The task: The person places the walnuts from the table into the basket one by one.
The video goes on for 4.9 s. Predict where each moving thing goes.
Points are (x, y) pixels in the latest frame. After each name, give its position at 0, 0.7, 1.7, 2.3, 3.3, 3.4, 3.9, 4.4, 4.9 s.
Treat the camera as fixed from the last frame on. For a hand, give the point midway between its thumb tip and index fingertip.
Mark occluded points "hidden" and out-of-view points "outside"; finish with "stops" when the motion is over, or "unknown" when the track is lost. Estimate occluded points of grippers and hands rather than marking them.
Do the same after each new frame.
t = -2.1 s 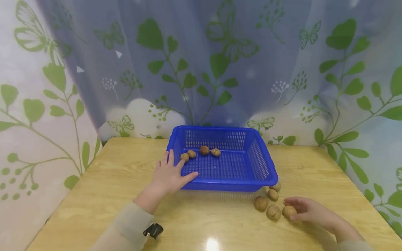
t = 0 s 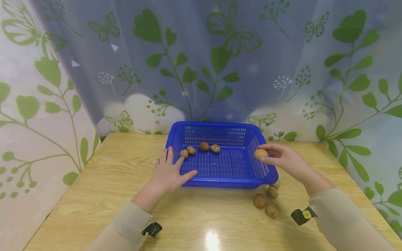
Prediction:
tan walnut: (261, 154) (236, 132) (234, 151) stops
pale walnut: (276, 184) (276, 184) (276, 184) (276, 184) (276, 184) (276, 184) (276, 185) (279, 184) (290, 175)
right hand: (257, 151) (233, 131) (235, 127) (259, 136) (273, 170) (271, 172) (269, 178) (274, 177) (285, 169)

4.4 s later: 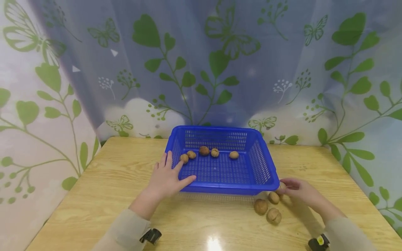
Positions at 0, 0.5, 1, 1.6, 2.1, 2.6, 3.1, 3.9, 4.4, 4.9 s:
pale walnut: (281, 188) (291, 180) (296, 161) (277, 153) (256, 142) (242, 136) (235, 134) (233, 142) (233, 143) (223, 151)
right hand: (275, 182) (287, 173) (293, 156) (274, 149) (254, 139) (240, 133) (232, 132) (231, 141) (232, 141) (231, 137)

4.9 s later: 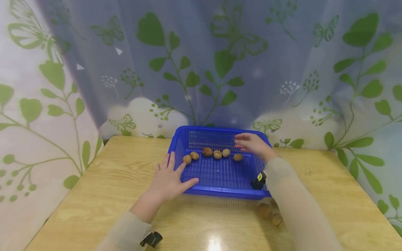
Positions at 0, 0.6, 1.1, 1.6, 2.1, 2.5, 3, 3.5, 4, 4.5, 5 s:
small oval walnut: (278, 203) (278, 203) (278, 203) (278, 202) (281, 203) (290, 195) (299, 184) (299, 171) (282, 154) (266, 137) (254, 128)
right hand: (235, 139) (264, 148) (278, 176) (273, 195) (276, 198) (285, 190) (295, 178) (294, 167) (279, 150) (262, 136) (251, 127)

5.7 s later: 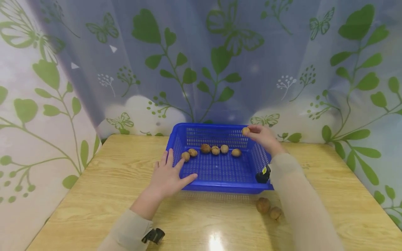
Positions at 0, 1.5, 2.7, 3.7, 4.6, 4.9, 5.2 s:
small oval walnut: (246, 131) (246, 151) stops
large brown walnut: (263, 205) (263, 205) (263, 205) (269, 213) (282, 205) (287, 196) (287, 182)
right hand: (244, 130) (252, 126) (278, 187) (264, 205) (276, 197) (280, 188) (280, 174)

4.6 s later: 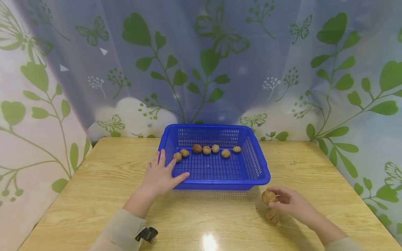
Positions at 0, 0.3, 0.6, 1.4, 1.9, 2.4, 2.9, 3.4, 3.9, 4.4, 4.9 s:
large brown walnut: (269, 197) (272, 188) (271, 174) (246, 148) (226, 136) (217, 131) (210, 135) (211, 140) (179, 173) stops
right hand: (265, 192) (268, 183) (267, 170) (244, 145) (224, 135) (216, 131) (210, 133) (210, 138) (220, 131) (238, 130) (257, 141)

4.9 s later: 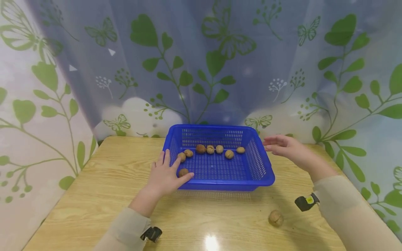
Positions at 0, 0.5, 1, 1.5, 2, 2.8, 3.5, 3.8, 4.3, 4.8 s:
large tan walnut: (276, 218) (276, 218) (276, 218) (276, 218) (276, 217) (280, 201) (283, 184) (278, 177) (263, 163) (246, 148)
right hand: (262, 143) (274, 164) (280, 189) (275, 204) (270, 210) (274, 195) (277, 178) (273, 171) (261, 159) (244, 145)

